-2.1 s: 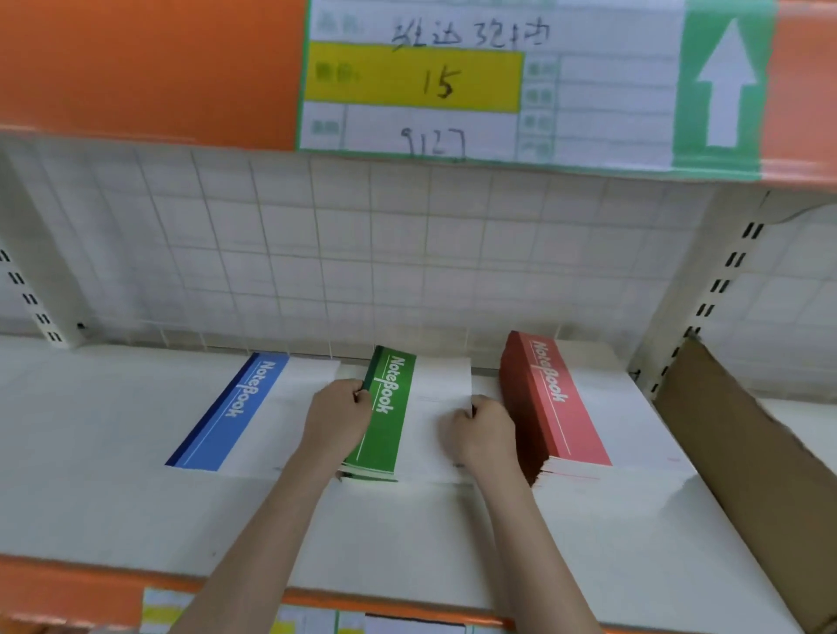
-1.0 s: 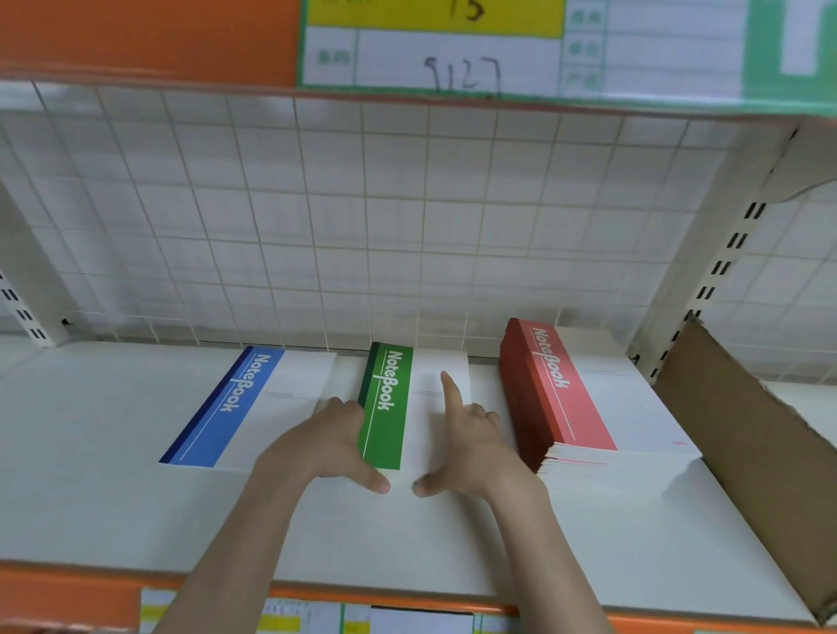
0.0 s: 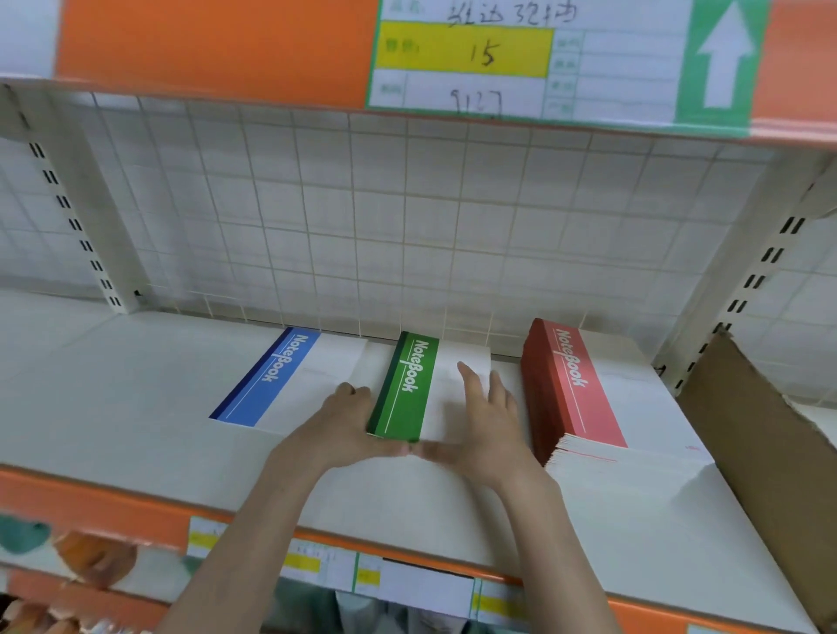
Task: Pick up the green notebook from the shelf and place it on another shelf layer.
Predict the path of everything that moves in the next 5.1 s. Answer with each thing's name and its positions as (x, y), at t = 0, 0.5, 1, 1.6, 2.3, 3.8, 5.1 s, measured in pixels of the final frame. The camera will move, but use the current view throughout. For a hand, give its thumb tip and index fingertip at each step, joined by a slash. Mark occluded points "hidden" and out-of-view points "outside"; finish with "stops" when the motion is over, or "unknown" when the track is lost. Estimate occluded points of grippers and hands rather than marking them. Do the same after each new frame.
left hand: (412, 446)/(375, 403) (218, 461)/(208, 441) outside unknown
right hand: (408, 445)/(461, 357) (299, 465)/(289, 443) outside outside outside outside outside

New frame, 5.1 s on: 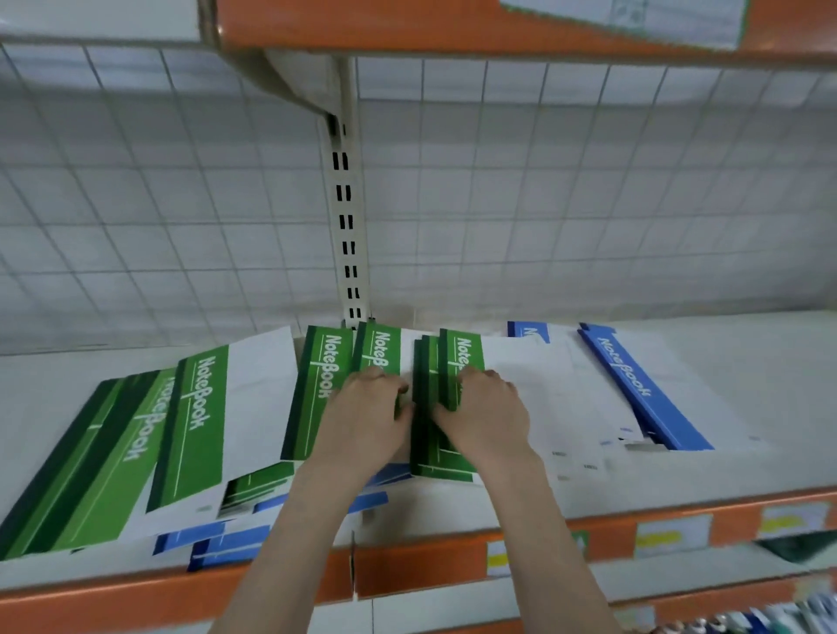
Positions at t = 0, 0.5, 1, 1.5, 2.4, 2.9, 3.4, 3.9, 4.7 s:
green and white notebook stack: (494, 399) (511, 395) (485, 385) (465, 372) (440, 357) (413, 353) (401, 383) (407, 381) (419, 375)
left hand: (412, 395)/(410, 382) (456, 426)/(411, 393) (447, 390)/(439, 371) (430, 374)/(419, 352) (417, 357)/(406, 335) (386, 352)/(379, 334) (381, 375)/(366, 346) (387, 377)/(382, 353) (334, 385)/(311, 360)
right hand: (432, 397)/(457, 383) (523, 355)/(509, 329) (469, 374)/(466, 340) (509, 375)/(508, 347) (519, 352)/(497, 363) (420, 406)/(425, 365) (491, 357)/(483, 317) (440, 364)/(446, 338) (460, 370)/(452, 366)

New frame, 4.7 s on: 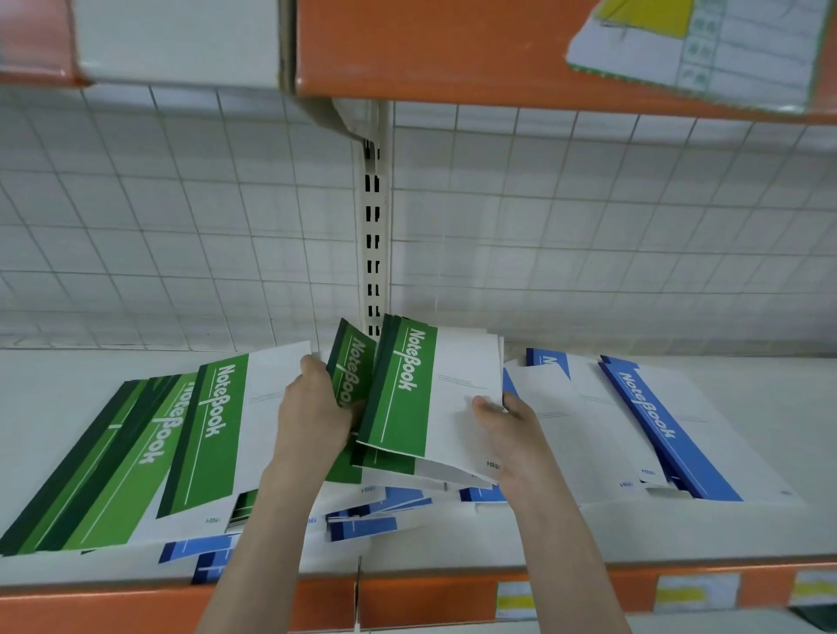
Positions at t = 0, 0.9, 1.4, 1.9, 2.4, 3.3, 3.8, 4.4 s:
green and white notebook stack: (434, 399) (458, 391) (430, 385) (467, 374) (453, 371) (694, 490) outside hidden
left hand: (349, 403)/(328, 376) (395, 415)/(379, 393) (417, 375)/(405, 342) (475, 363)/(452, 333) (444, 386)/(423, 366) (698, 480)/(671, 468) outside unknown
right hand: (477, 397)/(469, 392) (494, 398)/(490, 397) (472, 389)/(470, 375) (493, 364)/(496, 336) (460, 387)/(459, 368) (771, 525)/(746, 492) outside unknown

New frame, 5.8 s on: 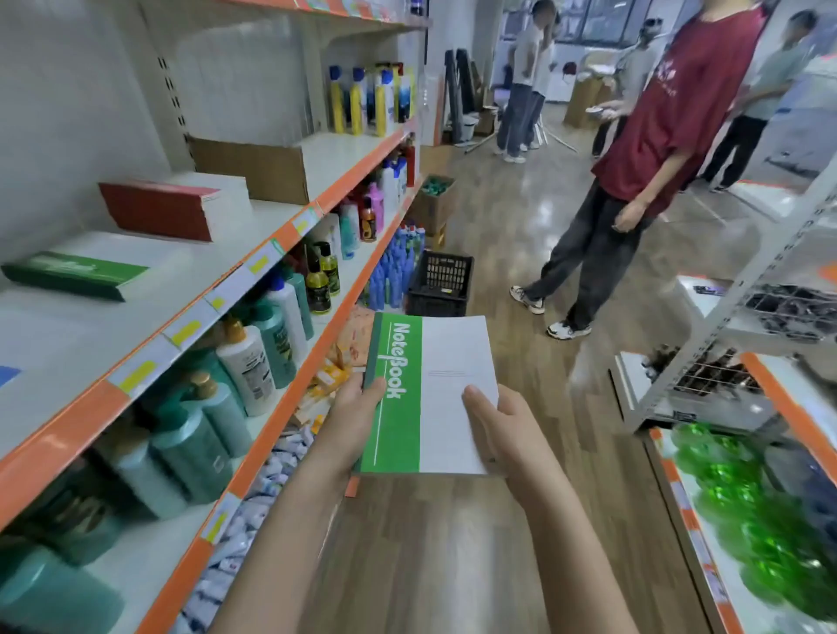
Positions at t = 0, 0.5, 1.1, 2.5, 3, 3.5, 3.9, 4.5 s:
green and white notebook stack: (428, 393) (411, 315) (362, 242) (197, 225) (117, 234) (111, 236) stops
left hand: (383, 379)/(400, 374) (379, 305)/(392, 303) (328, 228)/(342, 233) (142, 256)/(152, 243) (54, 259)/(66, 262) (44, 269)/(72, 269) (56, 264)/(82, 280) (60, 275)/(82, 284)
right hand: (470, 387)/(454, 393) (441, 303)/(431, 311) (385, 225)/(378, 232) (200, 221)/(215, 221) (150, 219)/(152, 234) (135, 229)/(144, 239) (118, 237)/(132, 241) (122, 244)/(134, 239)

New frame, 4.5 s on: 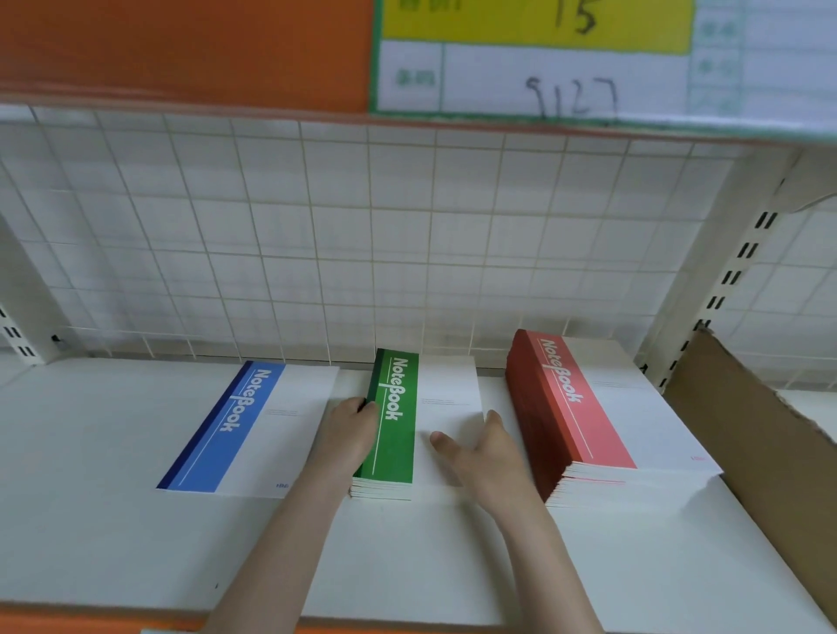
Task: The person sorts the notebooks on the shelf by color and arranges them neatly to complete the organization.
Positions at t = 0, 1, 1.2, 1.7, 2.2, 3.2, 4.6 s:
green and white notebook stack: (418, 418) (435, 461) (435, 461) hidden hidden hidden hidden
left hand: (369, 407)/(382, 423) outside outside unknown
right hand: (430, 428)/(471, 416) (286, 624)/(261, 588) outside unknown

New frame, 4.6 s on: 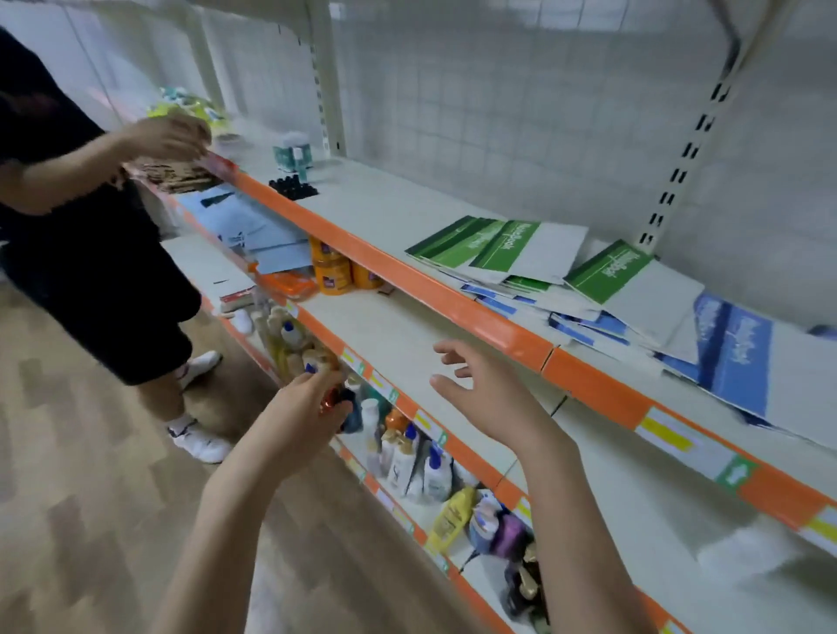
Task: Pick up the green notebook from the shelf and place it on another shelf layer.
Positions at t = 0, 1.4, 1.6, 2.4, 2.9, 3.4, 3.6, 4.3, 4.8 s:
green and white notebook bundle: (530, 248) (520, 225) (528, 220) (519, 194) (518, 217) (531, 201) (531, 197) (520, 194) (536, 202)
left hand: (343, 399)/(345, 379) (527, 264)/(502, 236) (521, 255)/(509, 240) (516, 218)/(521, 222) (494, 227)/(499, 217) (502, 211)/(513, 203) (511, 213)/(519, 197) (503, 215)/(509, 198) (521, 215)/(523, 194)
right hand: (433, 373)/(432, 344) (560, 270)/(573, 253) (575, 275)/(587, 251) (503, 196)/(514, 188) (608, 268)/(626, 278) (616, 242)/(607, 239) (596, 228)/(576, 217) (637, 261)/(630, 257) (608, 234)/(591, 231)

